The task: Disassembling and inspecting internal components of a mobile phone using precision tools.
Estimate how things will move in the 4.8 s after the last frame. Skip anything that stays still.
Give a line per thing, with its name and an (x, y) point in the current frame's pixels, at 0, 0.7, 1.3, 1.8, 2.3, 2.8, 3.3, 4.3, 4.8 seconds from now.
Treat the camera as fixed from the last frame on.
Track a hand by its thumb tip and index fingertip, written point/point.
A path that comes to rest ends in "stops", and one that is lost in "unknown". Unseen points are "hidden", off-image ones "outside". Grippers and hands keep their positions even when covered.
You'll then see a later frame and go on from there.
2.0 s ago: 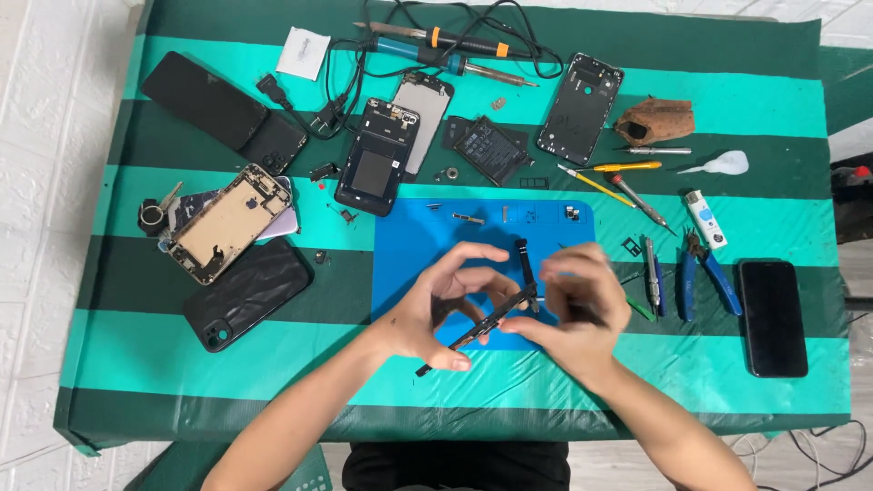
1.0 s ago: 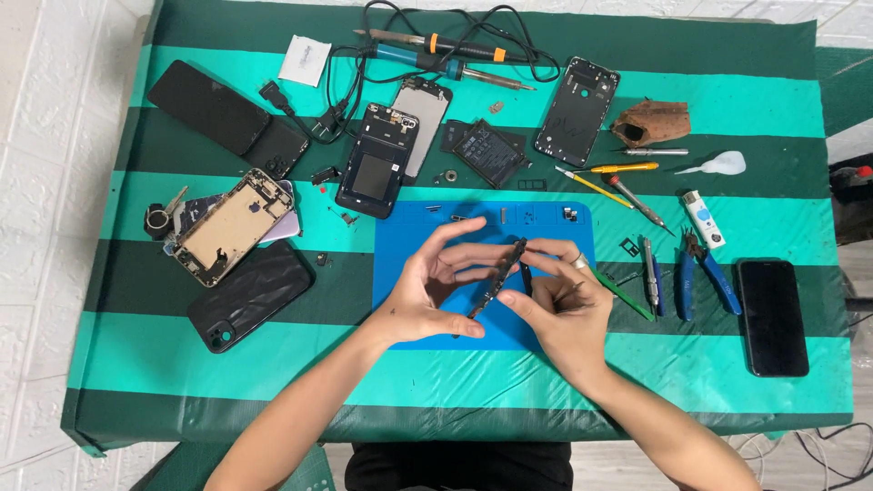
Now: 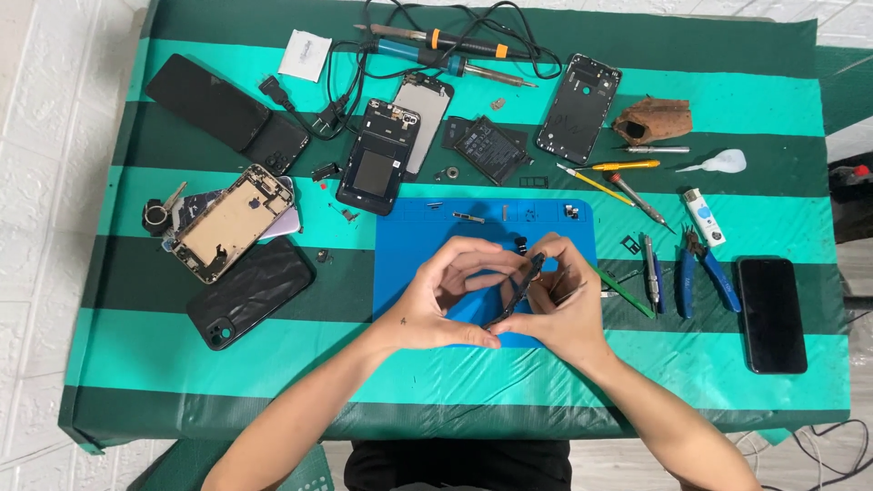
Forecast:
opened smartphone with exposed circuit board: (514, 289) (507, 290) (485, 294) (481, 296) (479, 280) (489, 289) (490, 298) stops
left hand: (501, 354)/(504, 246) (497, 346)/(514, 273) (473, 306)/(494, 256) (487, 293)/(507, 247) (471, 265)/(500, 239) (478, 313)/(517, 270) (482, 336)/(520, 289) (472, 327)/(509, 320) (469, 325)/(511, 324)
right hand: (490, 328)/(527, 264) (492, 315)/(523, 264) (505, 284)/(544, 228) (512, 277)/(521, 243) (543, 267)/(559, 232) (546, 272)/(543, 268) (530, 278)/(537, 276) (519, 298)/(531, 311) (518, 303)/(531, 316)

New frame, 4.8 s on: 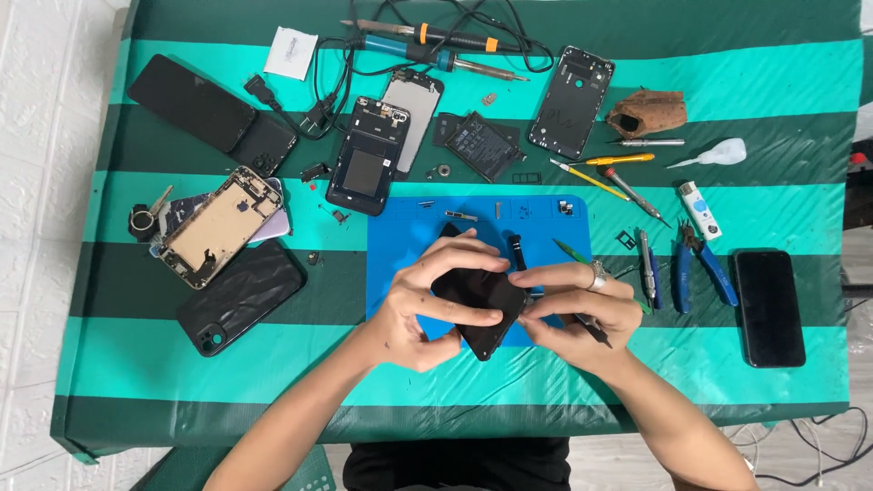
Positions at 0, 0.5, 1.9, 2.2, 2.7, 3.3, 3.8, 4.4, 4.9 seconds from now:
opened smartphone with exposed circuit board: (477, 297) (480, 304) (486, 303) (486, 303) (487, 302) (462, 285) (443, 255) (443, 258) (434, 268)
metal tweezers: (588, 325) (587, 325) (580, 307) (579, 300) (580, 297) (562, 260) (524, 246) (524, 272) (520, 281)
left hand: (461, 327)/(502, 326) (464, 331)/(502, 330) (467, 333)/(506, 316) (468, 331)/(507, 313) (471, 335)/(509, 306) (471, 268)/(473, 235) (471, 280)/(487, 217) (474, 286)/(488, 234) (477, 292)/(474, 282)
right hand: (510, 304)/(524, 318) (513, 309)/(526, 320) (516, 296)/(531, 300) (515, 294)/(530, 299) (516, 295)/(531, 300) (543, 259)/(540, 216) (510, 244)/(504, 237) (511, 266)/(509, 261) (509, 279)/(501, 277)

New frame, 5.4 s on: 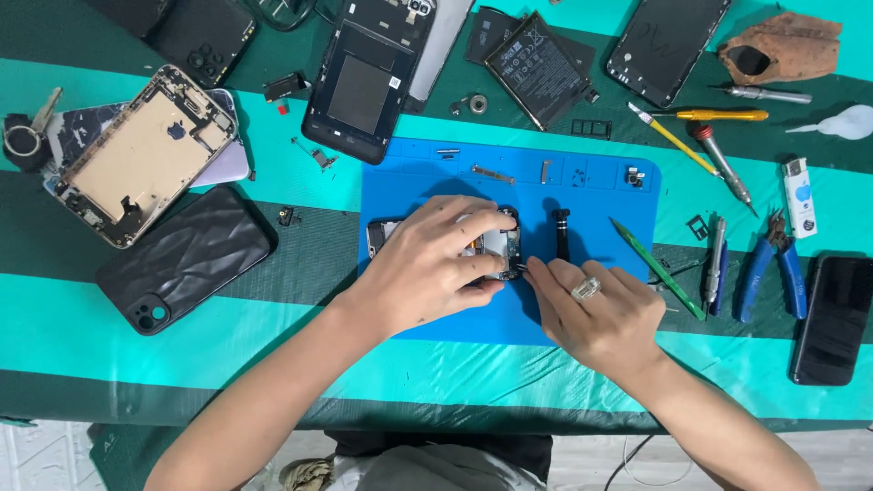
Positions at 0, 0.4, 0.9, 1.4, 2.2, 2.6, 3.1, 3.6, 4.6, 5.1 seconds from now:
opened smartphone with exposed circuit board: (445, 245) (446, 246) (457, 257) (470, 268) (472, 277) (474, 278) (475, 287) (475, 287) (480, 298) (472, 300)
metal tweezers: (557, 278) (564, 279) (588, 276) (595, 285) (604, 293) (621, 308) (628, 308) (628, 306) (647, 376) (649, 370)
left hand: (499, 275)/(498, 268) (497, 274)/(499, 262) (512, 274)/(526, 258) (528, 289)/(540, 281) (545, 309)/(563, 292) (544, 310)/(562, 296) (535, 307)/(555, 331) (538, 311)/(550, 340) (528, 321)/(544, 353) (528, 328)/(532, 371)
right hand: (543, 272)/(531, 265) (545, 261)/(540, 268) (560, 258)/(552, 268) (563, 270)/(554, 271) (566, 284)/(561, 293) (568, 284)/(564, 293) (571, 285)/(562, 296) (570, 296)/(562, 299) (566, 330)/(556, 348) (551, 320)/(562, 335)

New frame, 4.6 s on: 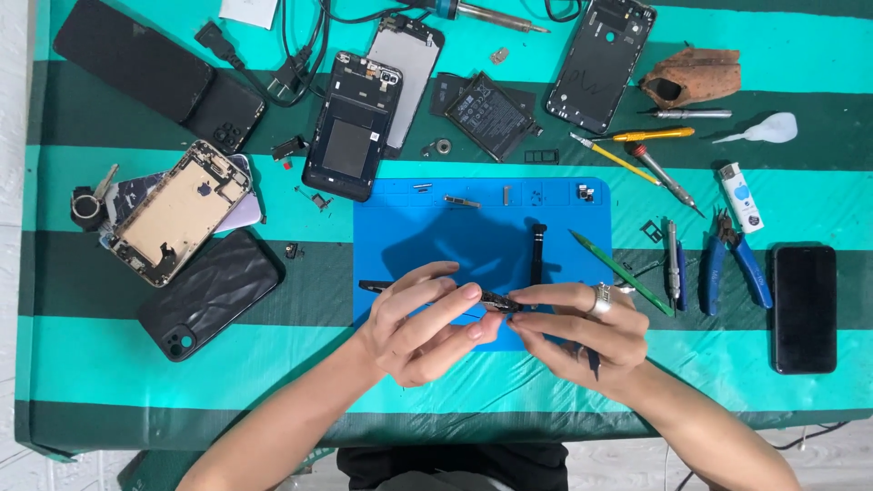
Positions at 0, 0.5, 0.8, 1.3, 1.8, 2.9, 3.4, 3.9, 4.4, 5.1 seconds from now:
opened smartphone with exposed circuit board: (442, 295) (436, 297) (434, 294) (434, 295) (434, 295) (455, 276) (460, 263) (452, 267) (462, 257) (456, 260)
metal tweezers: (587, 348) (587, 342) (582, 340) (582, 340) (579, 338) (577, 301) (581, 293) (581, 311) (575, 271) (593, 284)
left hand: (487, 313)/(494, 333) (487, 320)/(489, 353) (472, 321)/(501, 361) (472, 317)/(503, 357) (490, 311)/(506, 341) (510, 314)/(497, 274) (497, 291)/(487, 235) (487, 280)/(514, 276) (476, 264)/(485, 244) (475, 260)/(493, 250)
right hand: (517, 317)/(509, 332) (504, 310)/(512, 319) (508, 303)/(512, 313) (513, 300)/(509, 311) (509, 301)/(506, 311) (520, 281)/(526, 285) (521, 276)/(525, 275) (531, 275)/(521, 255) (518, 268)/(532, 232) (534, 262)/(526, 272)

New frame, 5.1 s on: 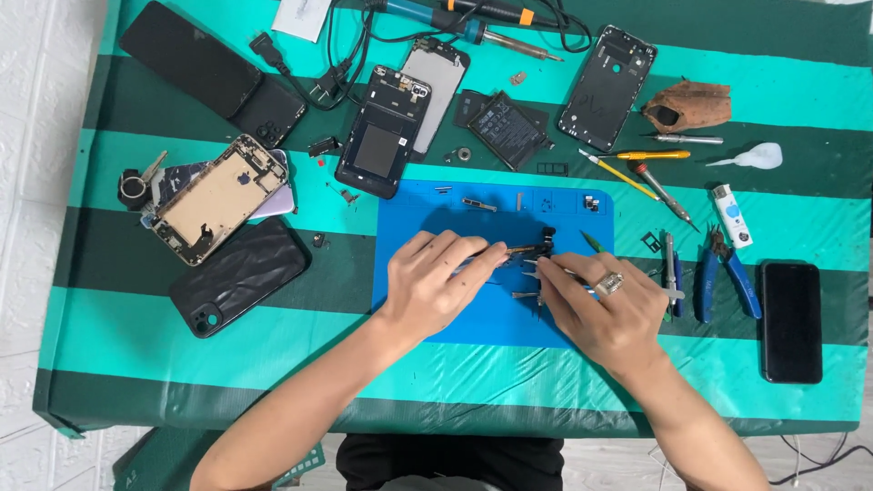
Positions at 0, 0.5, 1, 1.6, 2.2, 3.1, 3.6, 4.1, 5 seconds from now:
opened smartphone with exposed circuit board: (475, 254) (474, 264) (471, 299) (462, 280) (454, 283) (453, 272) (454, 268) (452, 265) (457, 259)
metal tweezers: (600, 280) (610, 289) (612, 336) (611, 300) (605, 267) (611, 246) (607, 244) (602, 238) (597, 237)
left hand: (492, 255)/(510, 246) (495, 267)/(509, 266) (530, 302)/(511, 298) (493, 280)/(492, 297) (483, 278)/(486, 303) (496, 266)/(491, 289) (500, 261)/(490, 283) (496, 258)/(490, 278) (492, 257)/(506, 260)
right hand: (546, 259)/(539, 267) (547, 265)/(536, 266) (528, 295)/(550, 291) (546, 264)/(545, 279) (540, 256)/(545, 278) (548, 255)/(550, 266) (543, 256)/(543, 265) (541, 249)/(535, 258) (525, 250)/(524, 259)

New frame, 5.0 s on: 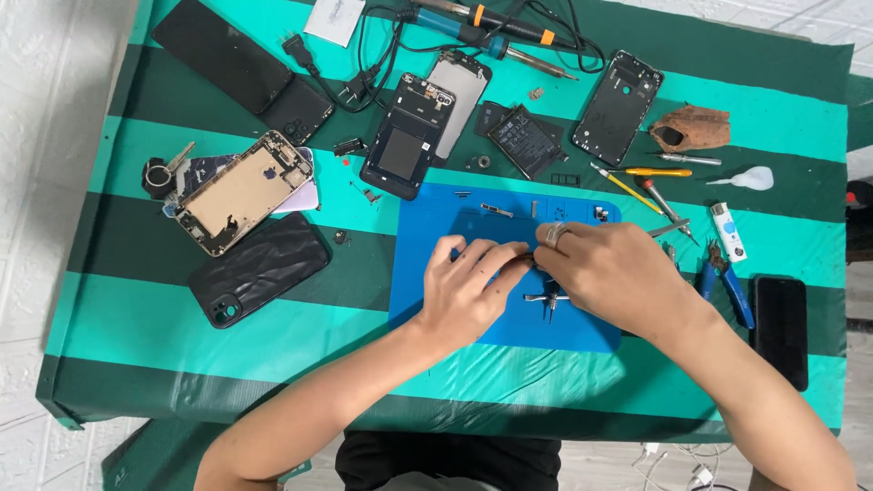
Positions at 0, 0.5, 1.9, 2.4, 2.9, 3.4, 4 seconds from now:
opened smartphone with exposed circuit board: (480, 259) (486, 255) (511, 241) (504, 243) (504, 246) (495, 250) (481, 256)
metal tweezers: (614, 244) (617, 249) (577, 277) (582, 268) (588, 269) (586, 272) (579, 278)
left hand: (514, 259)/(527, 262) (503, 253)/(529, 267) (489, 238)/(500, 235) (477, 241)/(496, 239) (480, 246)/(504, 244) (476, 245)/(492, 237) (527, 273)/(509, 217)
right hand: (543, 254)/(542, 263) (552, 255)/(547, 256) (561, 280)/(581, 249) (560, 263)/(563, 238) (579, 236)/(563, 224) (580, 248)/(554, 239) (549, 261)/(536, 242)

